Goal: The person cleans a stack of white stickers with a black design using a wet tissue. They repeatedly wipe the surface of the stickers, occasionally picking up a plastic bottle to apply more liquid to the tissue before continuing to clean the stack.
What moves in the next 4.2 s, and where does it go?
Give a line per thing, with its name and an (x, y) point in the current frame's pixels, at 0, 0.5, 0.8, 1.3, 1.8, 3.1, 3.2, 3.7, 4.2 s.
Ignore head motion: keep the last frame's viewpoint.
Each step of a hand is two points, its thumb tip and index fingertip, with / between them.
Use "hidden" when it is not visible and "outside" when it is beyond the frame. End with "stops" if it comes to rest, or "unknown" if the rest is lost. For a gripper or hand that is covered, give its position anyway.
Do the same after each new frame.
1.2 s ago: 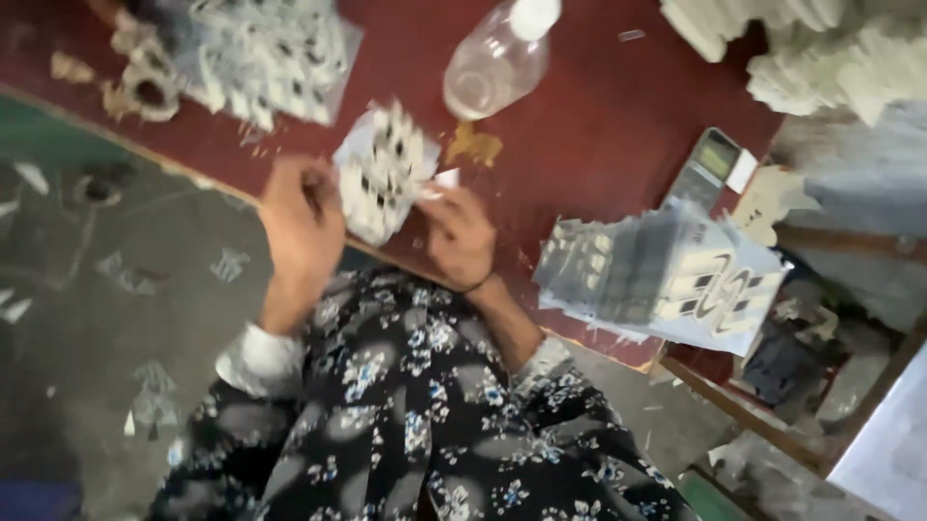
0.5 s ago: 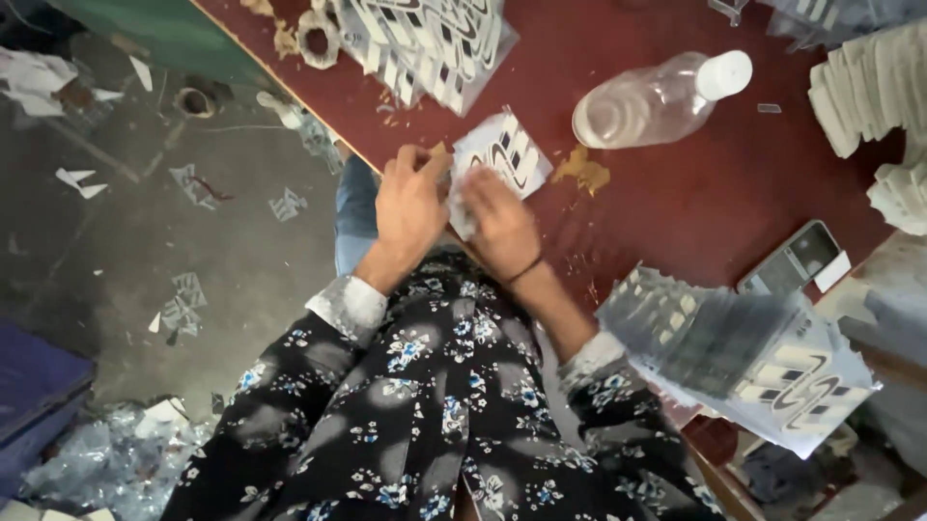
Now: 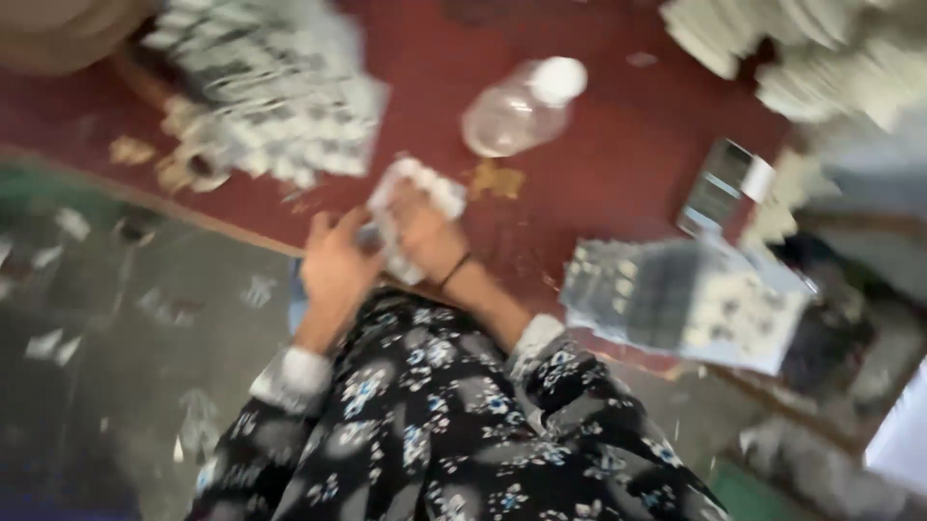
small white wet tissue: (397, 177) (374, 230) (399, 217) (445, 195) (405, 166) (407, 184) (368, 214) (397, 210) (430, 206)
white sticker sheet with black design: (420, 203) (420, 203) (420, 203) (407, 217) (394, 223) (392, 224) (406, 204) (402, 212) (364, 155)
left hand: (373, 247)/(365, 214) (361, 242)/(348, 208) (357, 234)/(358, 217) (366, 236)/(356, 211) (369, 232)/(358, 218) (360, 236)/(344, 219) (361, 236)/(347, 223) (360, 233)/(346, 228) (322, 209)/(314, 196)
right hand: (404, 216)/(396, 198) (390, 278)/(374, 254) (407, 265)/(384, 249) (450, 224)/(436, 206) (413, 203)/(398, 185) (410, 231)/(393, 217) (403, 228)/(387, 214) (420, 232)/(407, 222) (447, 231)/(424, 217)

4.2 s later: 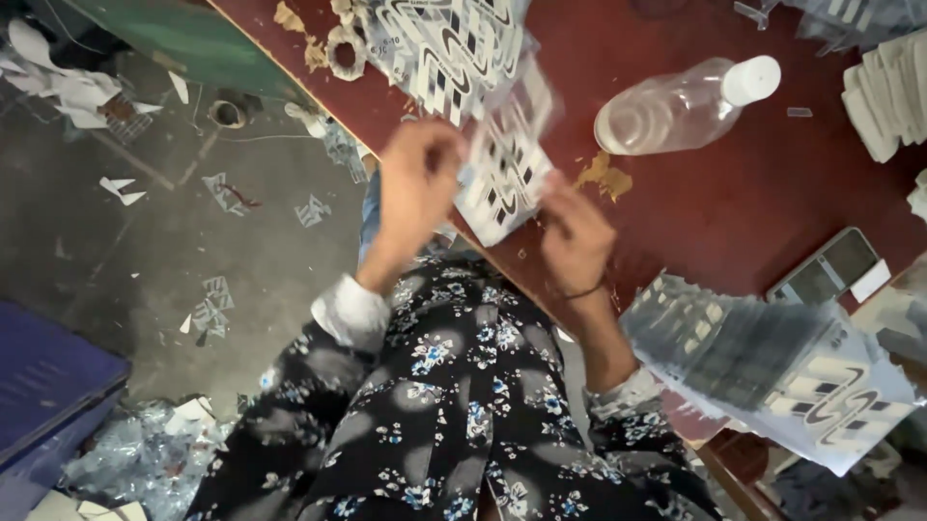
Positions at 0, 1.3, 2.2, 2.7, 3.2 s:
small white wet tissue: (547, 185) hidden (489, 195) (512, 168) (535, 142)
white sticker sheet with black design: (507, 113) (466, 54) stops
left hand: (451, 149)/(450, 133) (459, 185)/(453, 176) stops
right hand: (553, 217)/(539, 194) (502, 242)/(489, 215) (508, 228)/(492, 202) (510, 184)/(497, 153) (518, 193)/(513, 171)

